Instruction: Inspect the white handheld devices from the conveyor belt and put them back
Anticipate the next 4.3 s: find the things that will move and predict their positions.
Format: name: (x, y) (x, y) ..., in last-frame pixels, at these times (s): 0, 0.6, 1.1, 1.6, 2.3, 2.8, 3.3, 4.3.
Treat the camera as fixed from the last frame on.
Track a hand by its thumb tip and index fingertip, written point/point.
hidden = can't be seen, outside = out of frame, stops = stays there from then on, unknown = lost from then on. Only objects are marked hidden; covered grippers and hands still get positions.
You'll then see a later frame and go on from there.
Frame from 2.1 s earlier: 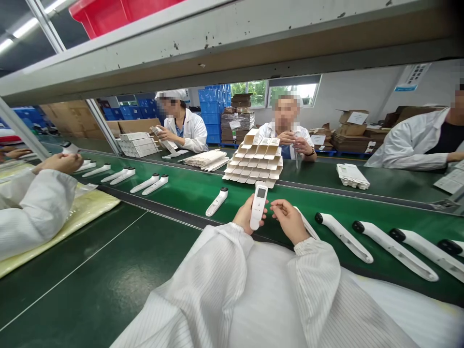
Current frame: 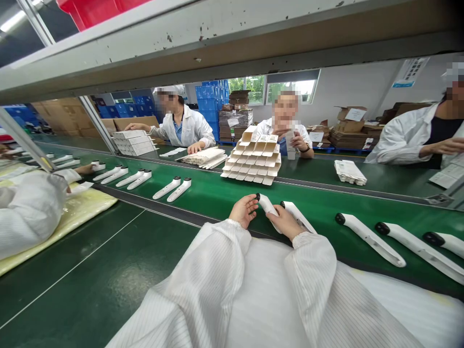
white handheld thermometer: (269, 209) (285, 217) stops
white handheld thermometer: (179, 189) (179, 189) (179, 189) (179, 189) (238, 195) (256, 201) (266, 203) (274, 204)
white handheld thermometer: (167, 188) (167, 188) (167, 188) (167, 188) (167, 188) (167, 188) (167, 188) (255, 203)
left hand: (253, 196)/(255, 196) (256, 200)/(258, 201) (265, 212)/(266, 215) (248, 206)/(249, 205) (236, 194)/(244, 192) (251, 190)/(265, 199) (262, 201)/(262, 200) (254, 194)/(261, 199)
right hand: (267, 212)/(266, 210) (247, 237)/(246, 242) (245, 235)/(251, 242) (244, 236)/(243, 240) (252, 219)/(251, 223) (270, 198)/(269, 200) (267, 202)/(266, 199) (270, 207)/(269, 200)

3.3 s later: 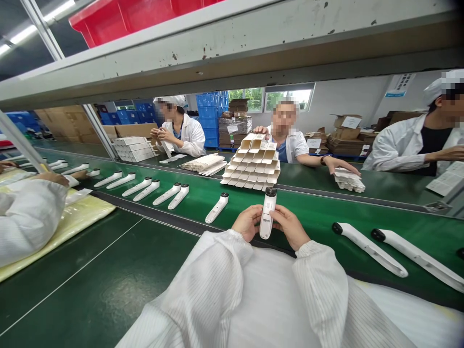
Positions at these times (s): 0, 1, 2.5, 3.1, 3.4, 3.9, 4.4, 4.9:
white handheld thermometer: (268, 213) (276, 214) (427, 260) stops
white handheld thermometer: (217, 208) (256, 213) (419, 261) stops
white handheld thermometer: (178, 197) (178, 197) (220, 201) (253, 210) (258, 210) (271, 216) (276, 221) (289, 224)
white handheld thermometer: (167, 194) (167, 194) (167, 194) (167, 194) (167, 194) (234, 203) (250, 213) (267, 213)
left hand: (263, 209)/(263, 208) (255, 203)/(262, 207) (223, 210)/(221, 200) (250, 198)/(263, 207) (255, 199)/(264, 208) (239, 209)/(237, 200) (246, 203)/(256, 205) (262, 206)/(263, 204)
right hand: (269, 211)/(267, 207) (271, 215)/(270, 208) (260, 225)/(254, 225) (268, 213)/(265, 213) (267, 211)/(266, 210) (271, 208)/(266, 212) (271, 217)/(271, 220) (266, 213)/(263, 209)

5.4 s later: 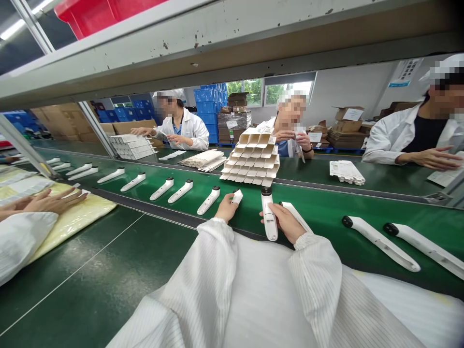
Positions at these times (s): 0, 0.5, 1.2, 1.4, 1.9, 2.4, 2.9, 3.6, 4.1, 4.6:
white handheld thermometer: (269, 213) (279, 214) (294, 215) stops
white handheld thermometer: (236, 199) (262, 202) (267, 211) (271, 216) (287, 221) (307, 226) (334, 233) stops
white handheld thermometer: (208, 200) (208, 200) (236, 200) (245, 203) (265, 205) (265, 210) (271, 212) (287, 216) (297, 218) (297, 218)
white handheld thermometer: (181, 191) (181, 191) (181, 191) (181, 191) (181, 191) (221, 196) (248, 203) (267, 207) (271, 215) hidden
white handheld thermometer: (162, 189) (162, 189) (162, 189) (162, 189) (162, 189) (162, 189) (162, 189) (162, 189) (239, 199) (264, 205)
left hand: (236, 206)/(236, 196) (262, 200)/(261, 197) (236, 209)/(235, 198) (243, 200)/(248, 198) (262, 202)/(262, 199) (221, 205)/(219, 196) (245, 198)/(253, 198) (248, 199)/(248, 196) (238, 201)/(242, 196) (261, 202)/(261, 199)
right hand: (268, 204)/(265, 210) (267, 205)/(265, 201) (269, 202)/(264, 207) (267, 210)/(266, 214) (264, 206)/(263, 202) (269, 203)/(266, 208) (267, 213)/(269, 213) (271, 201)/(266, 204) (267, 209)/(266, 213) (265, 205)/(263, 201)

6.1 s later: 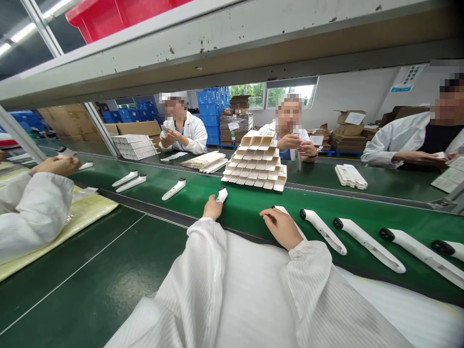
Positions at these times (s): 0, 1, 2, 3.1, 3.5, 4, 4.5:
white handheld thermometer: (220, 197) (260, 209) (283, 219) (405, 252) stops
white handheld thermometer: (173, 189) (173, 189) (173, 189) (229, 196) (254, 200) (272, 208) (269, 215)
left hand: (223, 205)/(220, 197) (257, 195)/(268, 202) (258, 206)/(259, 206) (226, 200)/(229, 195) (248, 193)/(260, 196) (264, 205)/(265, 199) (259, 201)/(262, 201)
right hand: (266, 216)/(260, 217) (273, 203)/(272, 205) (274, 211)/(273, 215) (266, 214)/(263, 219) (274, 203)/(271, 206) (268, 210)/(265, 204) (272, 204)/(265, 210)

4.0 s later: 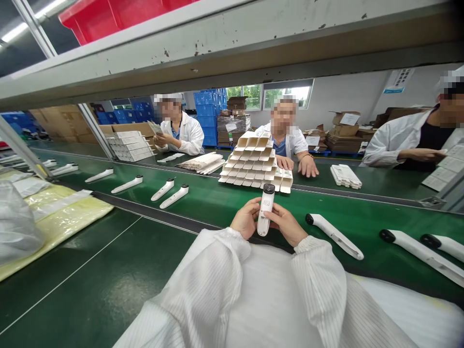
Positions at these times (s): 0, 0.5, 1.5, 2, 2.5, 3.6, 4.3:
white handheld thermometer: (265, 209) (264, 216) (292, 227) stops
white handheld thermometer: (174, 197) (174, 197) (174, 197) (174, 197) (215, 202) (264, 206) (277, 209)
white handheld thermometer: (162, 189) (162, 189) (162, 189) (162, 189) (162, 189) (162, 189) (257, 207)
left hand: (260, 205)/(262, 199) (255, 201)/(258, 201) (251, 208)/(254, 207) (264, 225)/(266, 224) (219, 209)/(219, 200) (241, 200)/(240, 194) (252, 199)/(264, 204)
right hand: (264, 210)/(261, 205) (268, 205)/(262, 210) (214, 298)/(218, 307) (214, 299)/(218, 307) (212, 287)/(213, 291) (265, 205)/(261, 205) (281, 216)/(279, 209)

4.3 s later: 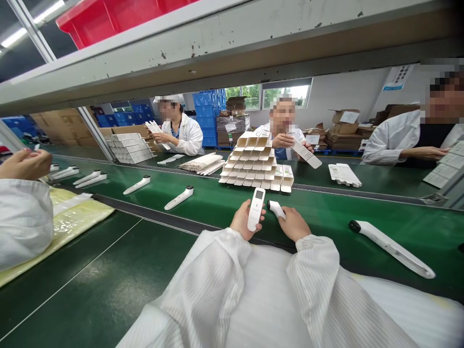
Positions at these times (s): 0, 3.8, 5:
white handheld thermometer: (276, 210) (415, 245) (415, 245)
white handheld thermometer: (256, 209) (401, 252) (401, 252)
white handheld thermometer: (179, 198) (248, 209) (258, 210)
left hand: (252, 200)/(264, 205) (255, 219)/(253, 204) (260, 207)/(259, 203)
right hand: (281, 216)/(279, 210) (217, 312)/(217, 307) (259, 211)/(260, 206)

